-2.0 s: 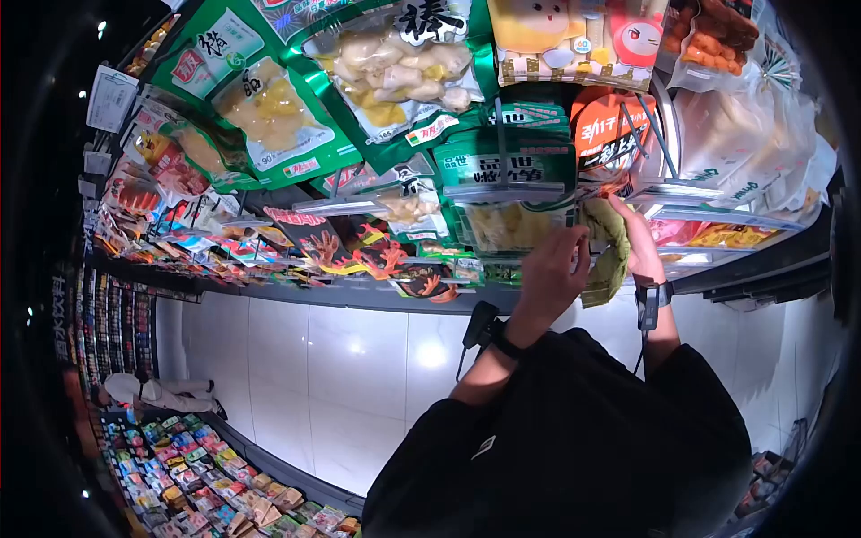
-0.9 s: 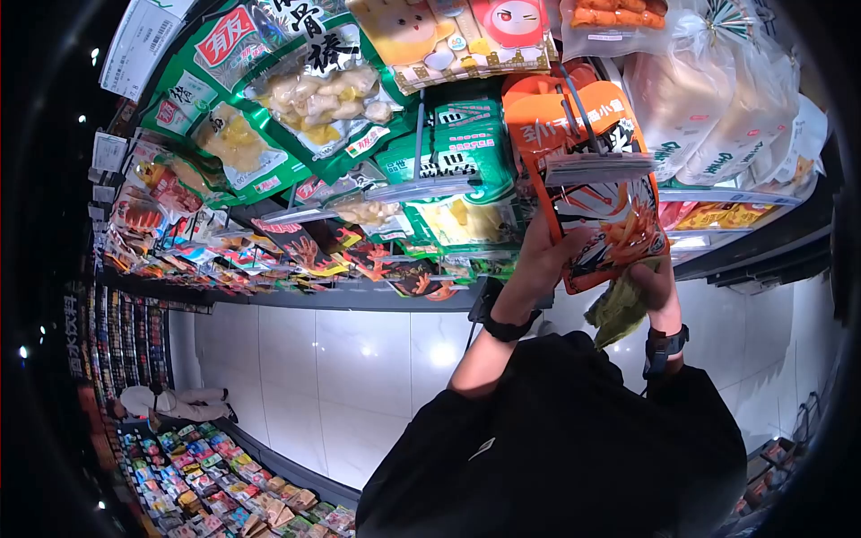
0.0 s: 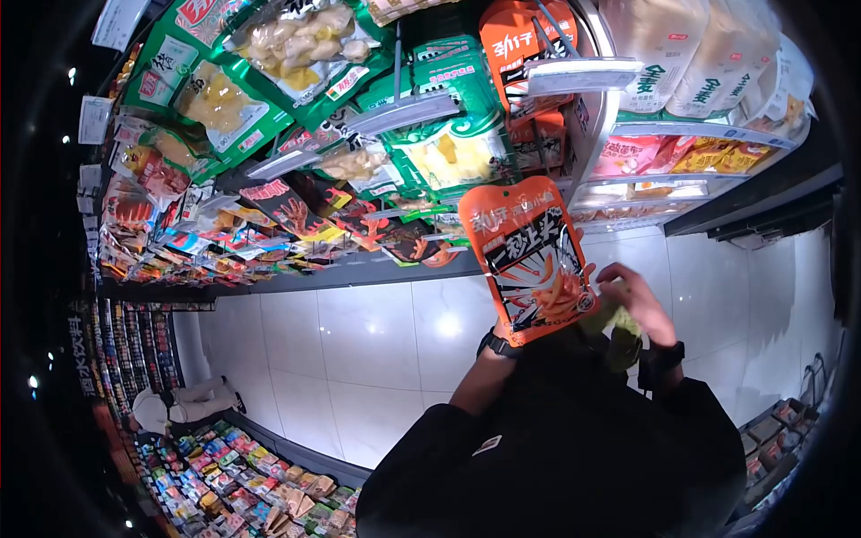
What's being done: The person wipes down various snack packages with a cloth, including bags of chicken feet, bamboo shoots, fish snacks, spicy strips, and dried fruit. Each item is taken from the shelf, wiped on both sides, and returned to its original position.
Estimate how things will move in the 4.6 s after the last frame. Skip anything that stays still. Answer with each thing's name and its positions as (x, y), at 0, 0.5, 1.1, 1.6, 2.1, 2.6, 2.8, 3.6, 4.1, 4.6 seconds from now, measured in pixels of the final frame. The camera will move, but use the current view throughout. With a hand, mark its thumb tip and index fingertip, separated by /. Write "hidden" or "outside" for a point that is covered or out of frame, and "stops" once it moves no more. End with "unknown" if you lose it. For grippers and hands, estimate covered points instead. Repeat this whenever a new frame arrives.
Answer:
green cleaning cloth: (619, 323) (556, 298) (538, 328) (540, 293) (551, 293) (540, 260) (514, 303) (531, 292) (560, 261) (590, 270)
orange fish snack pouch: (529, 261) (527, 339) (543, 346) (565, 327) (545, 303) (556, 303) (539, 282) (558, 271) (553, 270) (551, 266)
left hand: (534, 251)/(577, 243) (509, 318)/(551, 317) (520, 317)/(561, 309) (530, 291)/(564, 275) (504, 281)/(554, 263) (520, 260)/(555, 245) (509, 263)/(544, 247) (531, 263)/(555, 245) (518, 259)/(556, 241) (519, 264)/(553, 243)
right hand: (613, 289)/(606, 281) (582, 318)/(585, 285) (560, 364)/(540, 337) (547, 329)/(541, 300) (562, 316)/(560, 282) (543, 302)/(535, 271) (536, 343)/(522, 318) (548, 333)/(531, 298) (558, 304)/(547, 268) (591, 317)/(583, 273)

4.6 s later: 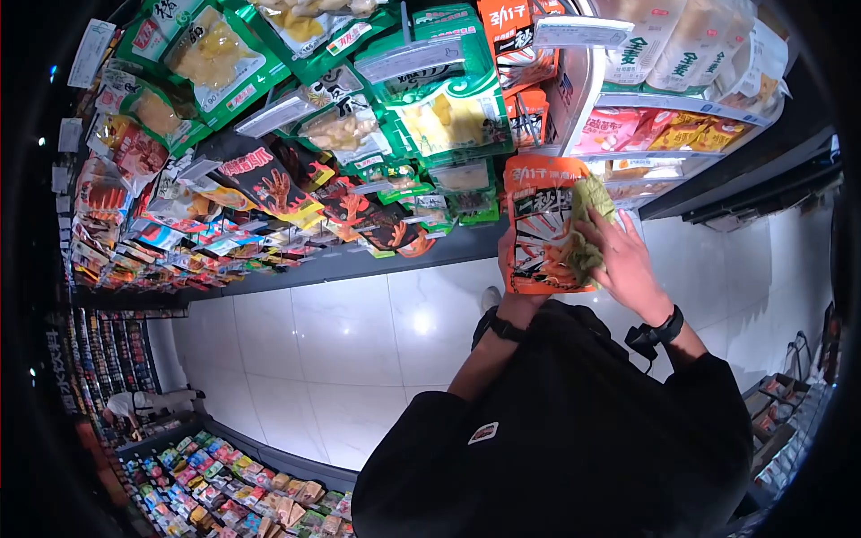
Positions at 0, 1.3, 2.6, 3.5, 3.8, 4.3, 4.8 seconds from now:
green cleaning cloth: (588, 226) (615, 247) (549, 213) (558, 210) (563, 192) (581, 208) (554, 240)
orange fish snack pouch: (549, 225) (582, 222) hidden hidden hidden hidden (565, 248)
left hand: (516, 224)/(549, 203) (575, 246)/(571, 208) unknown
right hand: (592, 275)/(582, 229) (604, 229)/(595, 221) (551, 268)/(552, 215) (572, 248)/(560, 207) (580, 227)/(574, 199) (582, 237)/(574, 208) (560, 256)/(551, 240)

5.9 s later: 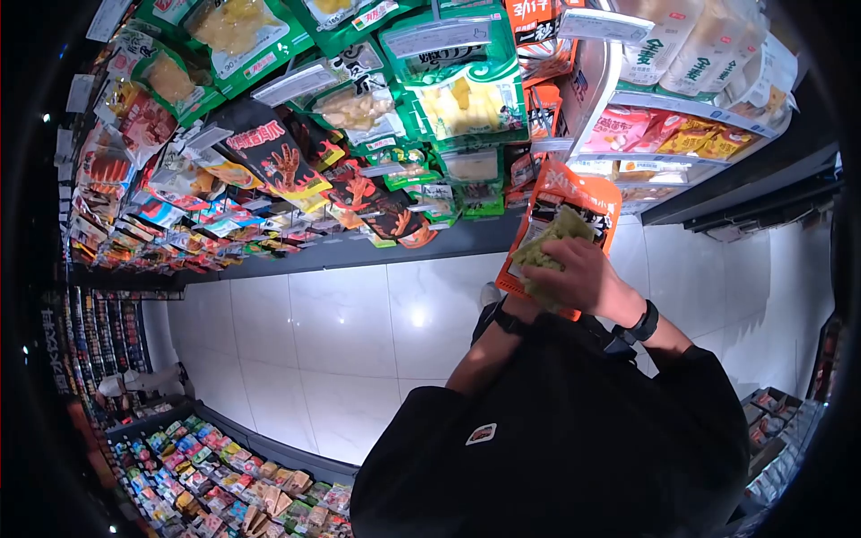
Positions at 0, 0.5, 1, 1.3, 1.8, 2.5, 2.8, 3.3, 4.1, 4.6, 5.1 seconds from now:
green cleaning cloth: (553, 246) (562, 225) (569, 251) (558, 215) (551, 216) (573, 213) (578, 233) (610, 231) (638, 124) (636, 112) (635, 109)
orange fish snack pouch: hidden (559, 247) (540, 222) (551, 223) (558, 227) (548, 227) (552, 223) (564, 222) (587, 99) (578, 103) (576, 98)
right hand: (554, 284)/(537, 270) (565, 253)/(549, 233) (568, 284)/(550, 260) (558, 244)/(538, 222) (548, 245)/(530, 215) (569, 225)/(570, 183) (566, 241)/(567, 206) (599, 223)/(600, 204) (628, 116)/(630, 111) (622, 108)/(624, 98) (623, 104)/(624, 90)

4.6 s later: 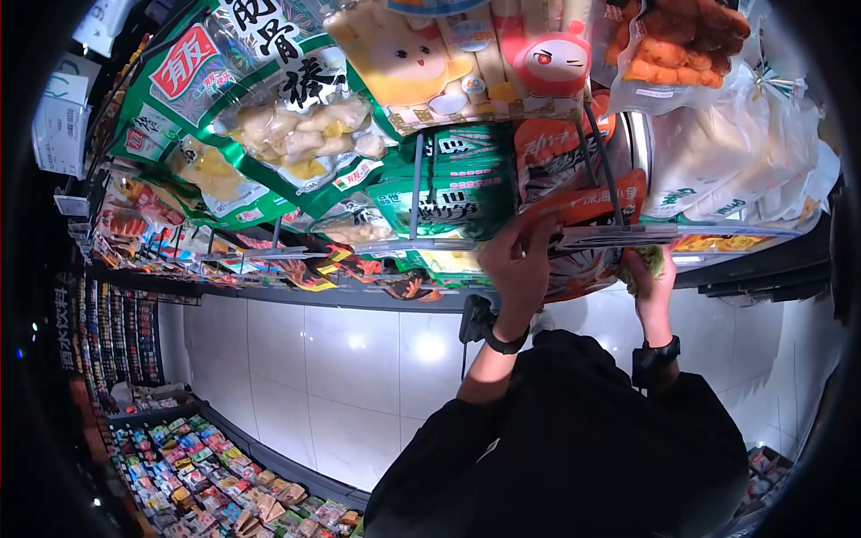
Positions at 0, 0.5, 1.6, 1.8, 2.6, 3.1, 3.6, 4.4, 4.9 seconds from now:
green cleaning cloth: (644, 262) (643, 262) (629, 261) (611, 274) (565, 330) (469, 392) (450, 360) (255, 350) (220, 342)
orange fish snack pouch: (585, 239) (584, 236) (573, 166) (566, 157) (569, 159) (569, 159) hidden hidden hidden
left hand: (550, 224)/(539, 213) (551, 219)/(542, 210) (552, 181)/(538, 170) (571, 184)/(551, 163) outside outside (213, 503)/(201, 505) (268, 430)/(271, 429) (207, 380)/(209, 379)
right hand: (630, 257)/(635, 244) (631, 255)/(637, 236) (624, 261)/(630, 245) (607, 281)/(607, 250) (565, 332)/(563, 315) (471, 398)/(473, 391) (479, 382)/(488, 379) (252, 350)/(256, 348) (271, 354)/(279, 354)

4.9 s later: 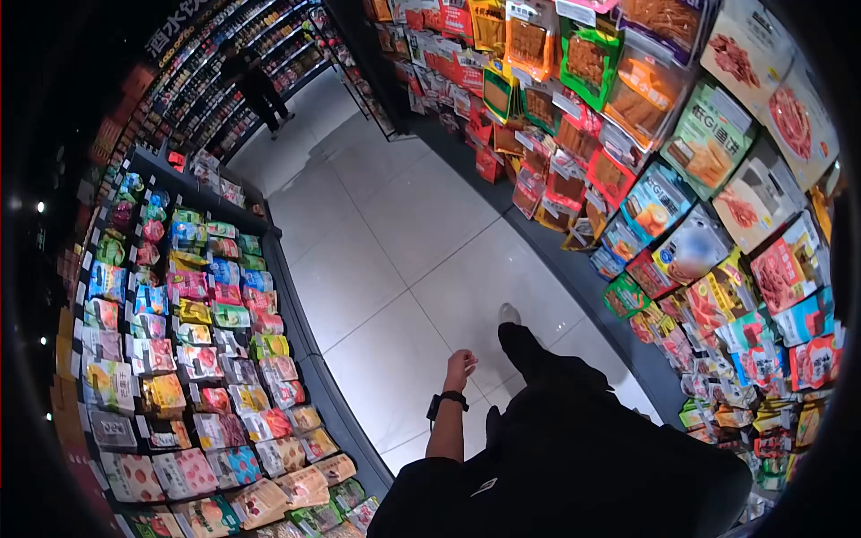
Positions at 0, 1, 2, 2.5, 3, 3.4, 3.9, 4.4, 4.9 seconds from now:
green cleaning cloth: (626, 368) (482, 200) (441, 139) (481, 132) (472, 122) (484, 121) (492, 101) (467, 59) (443, 53)
yellow and green spicy strip packet: (500, 94) (500, 94) (500, 94) (502, 93) (507, 97) (485, 93) (472, 114) (463, 102) (441, 102)
left hand: (471, 351)/(474, 353) (381, 252)/(384, 249) (443, 135)/(449, 134) (492, 77)/(492, 66) (488, 84)/(486, 80) (472, 73)/(481, 74) (463, 81)/(471, 91) (455, 72)/(463, 76) (435, 75)/(445, 78)
right hand: (626, 414)/(629, 419) (485, 199)/(487, 194) (440, 142)/(449, 137) (480, 132)/(490, 131) (471, 122)/(482, 122) (483, 121)/(494, 121) (496, 96)/(502, 98) (468, 59)/(480, 53) (433, 62)/(438, 51)

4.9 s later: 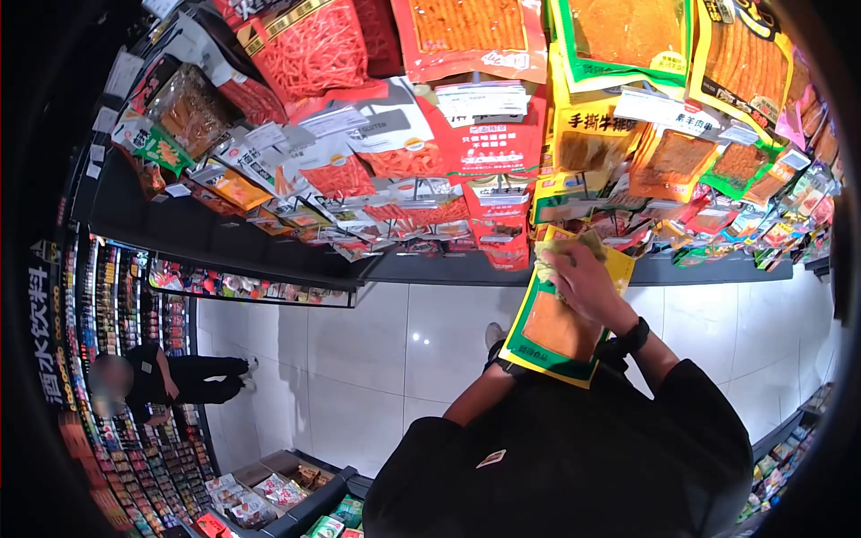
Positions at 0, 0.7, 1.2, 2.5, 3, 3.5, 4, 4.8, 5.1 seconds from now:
green cleaning cloth: (565, 256) (485, 338) (541, 316) (528, 334) (563, 335) (566, 311) (569, 284) (533, 294) (502, 312)
yellow and green spicy strip packet: (566, 308) (532, 303) (550, 313) (531, 296) (554, 282) (533, 310) (535, 310) (520, 309) (509, 299)
left hand: (543, 286)/(574, 284) (499, 312)/(530, 305) (507, 308)/(549, 305) (490, 292)/(532, 282) (567, 320)/(542, 274) (495, 311)/(523, 308) (511, 307)/(550, 304) (486, 306)/(516, 294) (482, 304)/(513, 286)
right hand: (561, 284)/(551, 257) (494, 371)/(472, 357) (537, 336)/(524, 315) (528, 360)/(506, 346) (559, 308)/(553, 288) (571, 316)/(568, 296) (563, 301)/(562, 268) (529, 309)/(516, 282) (502, 341)/(483, 323)

